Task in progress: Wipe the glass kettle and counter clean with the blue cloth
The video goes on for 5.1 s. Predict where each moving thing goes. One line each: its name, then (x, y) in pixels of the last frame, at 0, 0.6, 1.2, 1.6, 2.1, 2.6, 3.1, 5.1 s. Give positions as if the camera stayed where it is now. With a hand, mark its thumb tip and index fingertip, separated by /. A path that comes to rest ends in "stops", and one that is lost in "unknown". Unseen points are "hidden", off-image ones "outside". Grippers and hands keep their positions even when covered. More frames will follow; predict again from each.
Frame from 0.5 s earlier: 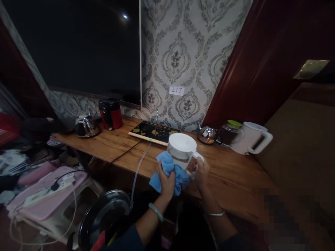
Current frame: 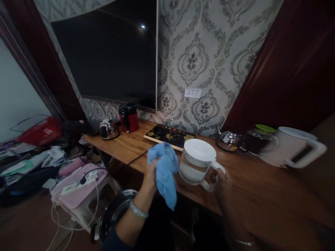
blue cloth: (165, 169) (167, 169) (185, 178) (192, 157) (181, 173) (177, 164) (178, 169) (191, 168)
glass kettle with white lid and handle: (198, 163) (198, 159) (199, 157) (203, 156) (198, 158) (197, 160) (197, 157) (230, 165)
left hand: (162, 157)/(161, 157) (164, 157)/(162, 157) (185, 170)/(177, 162) (196, 165)/(187, 152) (180, 173)/(176, 163) (177, 159)/(178, 155) (175, 164)/(176, 159) (196, 170)/(194, 159)
right hand: (218, 167)/(215, 176) (218, 166)/(213, 175) (218, 166)/(213, 174) (218, 165)/(214, 175) (217, 166)/(214, 176) (217, 166)/(213, 178) (209, 161)/(209, 166) (249, 166)/(252, 176)

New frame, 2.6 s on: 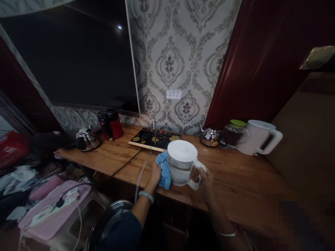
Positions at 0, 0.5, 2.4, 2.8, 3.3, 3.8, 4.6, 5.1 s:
blue cloth: (164, 169) (165, 174) (177, 171) (173, 168) (172, 169) (172, 167) (174, 165) (174, 164)
glass kettle with white lid and handle: (182, 163) (180, 161) (211, 164) (211, 161) (234, 158) (263, 155) (272, 155) (273, 155)
left hand: (164, 164)/(165, 160) (162, 169)/(162, 164) (183, 172)/(180, 161) (177, 172)/(177, 162) (176, 169)/(174, 160) stops
right hand: (199, 167)/(198, 178) (192, 163)/(193, 168) (227, 163)/(230, 171) (228, 162)/(229, 167) (256, 157)/(252, 159) (285, 154)/(281, 160) (294, 154)/(291, 161) (293, 153)/(291, 160)

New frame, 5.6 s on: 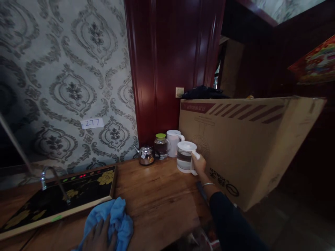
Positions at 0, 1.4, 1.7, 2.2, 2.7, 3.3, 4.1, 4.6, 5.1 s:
blue cloth: hidden outside outside (109, 246) (166, 184) (165, 171) (135, 181) (131, 171) (132, 171)
right hand: (192, 152)/(193, 156) outside outside/(52, 250) outside/(97, 246) (161, 185)/(161, 179) (159, 169)/(161, 165) (127, 182)/(126, 176) (122, 170)/(122, 166) (122, 172)/(125, 167)

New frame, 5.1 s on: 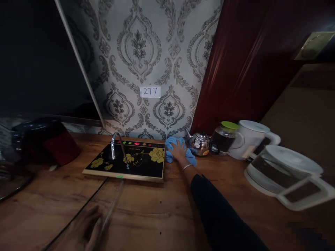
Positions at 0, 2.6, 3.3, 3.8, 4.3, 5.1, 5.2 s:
blue cloth: (178, 151) (257, 233) (179, 234) (136, 225) outside outside outside
clear plastic hose: (106, 223) (106, 223) (106, 223) (106, 223) (106, 223) outside outside
left hand: (99, 221)/(100, 216) (105, 213)/(104, 210) (105, 217)/(106, 215) (98, 223)/(105, 217) (95, 224)/(103, 222) outside outside
right hand: (168, 148)/(171, 144) (243, 224)/(245, 206) (165, 237)/(165, 212) (121, 235)/(121, 211) outside outside/(158, 237) outside/(159, 231)

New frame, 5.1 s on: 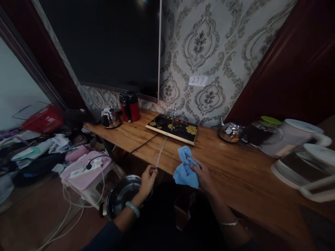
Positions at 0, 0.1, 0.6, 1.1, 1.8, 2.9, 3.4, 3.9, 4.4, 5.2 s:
blue cloth: (186, 169) (188, 168) (157, 145) (154, 148) (154, 148) (172, 157) (172, 157) (169, 170) (139, 151) (153, 164)
clear plastic hose: (157, 165) (161, 167) (152, 173) (156, 160) stops
left hand: (157, 170)/(157, 169) (163, 173)/(163, 170) (151, 167)/(155, 166) (165, 148)/(160, 138) (160, 145)/(163, 143) (175, 154)/(175, 142) (178, 155)/(175, 146) (166, 173)/(172, 163) (137, 147)/(139, 135) (151, 165)/(154, 158)
right hand: (189, 165)/(188, 159) (191, 163)/(189, 157) (159, 140)/(161, 132) (193, 160)/(190, 156) (192, 159)/(189, 159) stops

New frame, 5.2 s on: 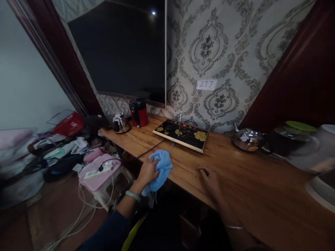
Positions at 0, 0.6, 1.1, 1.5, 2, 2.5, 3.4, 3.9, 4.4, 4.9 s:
blue cloth: (159, 171) (133, 145) (150, 151) (147, 154) (128, 164) (151, 140) (185, 147) (206, 161) (195, 167) (182, 158)
left hand: (157, 171)/(160, 164) (132, 140)/(134, 131) (160, 148)/(159, 140) (151, 152)/(152, 146) (130, 151)/(128, 147) (156, 135)/(159, 130) (194, 154)/(199, 148) (211, 157)/(208, 150) (183, 159)/(183, 152) (164, 155)/(165, 152)
right hand: (201, 170)/(197, 169) (201, 170)/(197, 169) (201, 168)/(197, 169) (201, 169)/(197, 169) (200, 169)/(197, 169) (201, 168)/(197, 169) (201, 167)/(197, 167) (213, 165)/(214, 157) (202, 168)/(206, 157) (173, 162)/(175, 146)

